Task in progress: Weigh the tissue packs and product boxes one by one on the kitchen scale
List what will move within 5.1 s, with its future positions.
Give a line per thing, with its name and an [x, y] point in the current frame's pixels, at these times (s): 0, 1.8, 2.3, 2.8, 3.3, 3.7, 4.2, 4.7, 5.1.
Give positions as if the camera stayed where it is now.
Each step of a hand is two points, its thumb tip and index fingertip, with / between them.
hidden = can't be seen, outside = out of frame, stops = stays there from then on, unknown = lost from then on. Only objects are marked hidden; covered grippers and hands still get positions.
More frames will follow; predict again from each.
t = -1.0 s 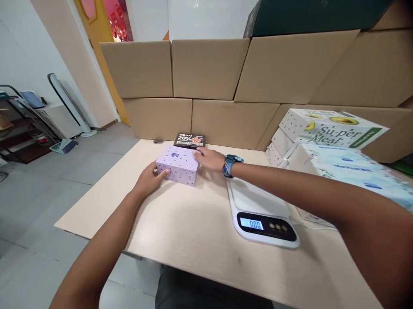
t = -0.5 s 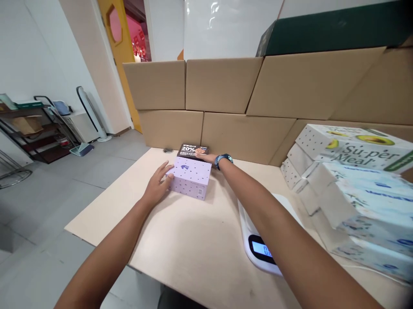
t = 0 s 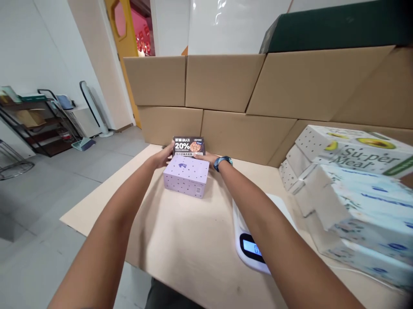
purple dotted box: [187, 175] [187, 175] [200, 168] [202, 165] [206, 161] [206, 161] stops
dark brown 20% cookie box: [189, 147] [185, 155] [202, 146] [206, 143] [209, 142] stops
left hand: [179, 133]/[183, 143] [164, 133]/[184, 146] [181, 129]/[195, 139] [189, 152]/[187, 149] [200, 159]/[195, 155] unknown

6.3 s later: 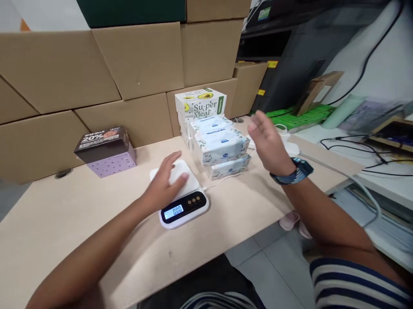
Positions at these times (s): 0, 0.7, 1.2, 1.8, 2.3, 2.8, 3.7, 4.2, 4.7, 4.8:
light blue Manhua tissue pack: [223, 147] [176, 177] [175, 176] [175, 176] [175, 176] [175, 176] [175, 176] [175, 176] [127, 180] [122, 182]
left hand: [183, 171]/[178, 152] [165, 215]/[152, 179] [148, 216]/[146, 180] [148, 213]/[141, 181] [156, 218]/[144, 182] [158, 213]/[147, 181] [161, 217]/[150, 179] [162, 219]/[148, 178] [106, 167]/[116, 172] [100, 171]/[107, 177]
right hand: [243, 126]/[243, 112] [196, 197]/[195, 162] [226, 169]/[225, 144] [220, 180]/[221, 154] [220, 186]/[219, 157] [217, 186]/[214, 159] [215, 188]/[210, 162] [209, 186]/[206, 160] [143, 178]/[138, 159] [137, 181]/[135, 169]

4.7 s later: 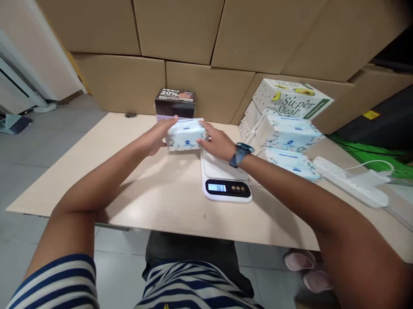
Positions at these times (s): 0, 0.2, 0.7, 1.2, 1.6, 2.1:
light blue Manhua tissue pack: [187, 135] [178, 136] [173, 133] [168, 131] stops
light blue Manhua tissue pack: [290, 166] [290, 166] [290, 166] [290, 166] [290, 166] [324, 152]
left hand: [183, 114]/[181, 124] [169, 117]/[168, 126] [167, 130]/[164, 122] [172, 125]/[150, 109] [243, 144]/[223, 130] unknown
right hand: [198, 140]/[198, 122] [188, 142]/[188, 130] [178, 142]/[182, 131] [177, 138]/[178, 125] [306, 173]/[314, 154] [363, 184]/[372, 151]

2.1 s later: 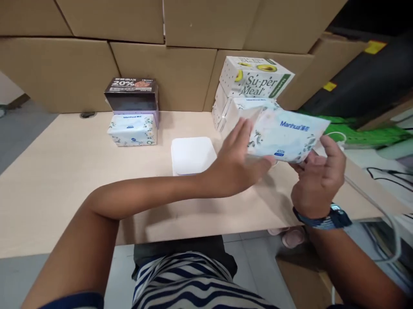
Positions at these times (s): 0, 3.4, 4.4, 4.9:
light blue Manhua tissue pack: [285, 135] [228, 146] stops

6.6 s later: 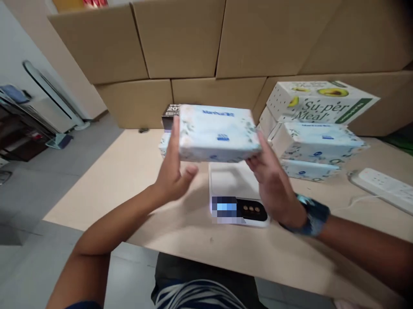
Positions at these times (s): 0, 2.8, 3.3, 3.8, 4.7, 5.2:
light blue Manhua tissue pack: [217, 133] [190, 138] stops
light blue Manhua tissue pack: [318, 142] [318, 142] [318, 142] [199, 134] [173, 155] [173, 155]
light blue Manhua tissue pack: [310, 170] [310, 170] [310, 170] [310, 170] [310, 170] [324, 139]

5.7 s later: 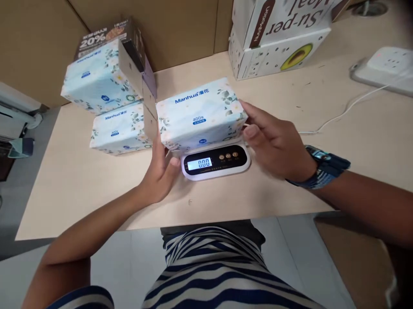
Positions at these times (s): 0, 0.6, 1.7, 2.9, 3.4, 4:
light blue Manhua tissue pack: [201, 115] [211, 107] [208, 110] stops
right hand: [239, 131]/[229, 100] [236, 142]/[248, 87] [256, 129]/[264, 83] [264, 141]/[279, 84] [263, 143]/[276, 86] [262, 146]/[274, 87]

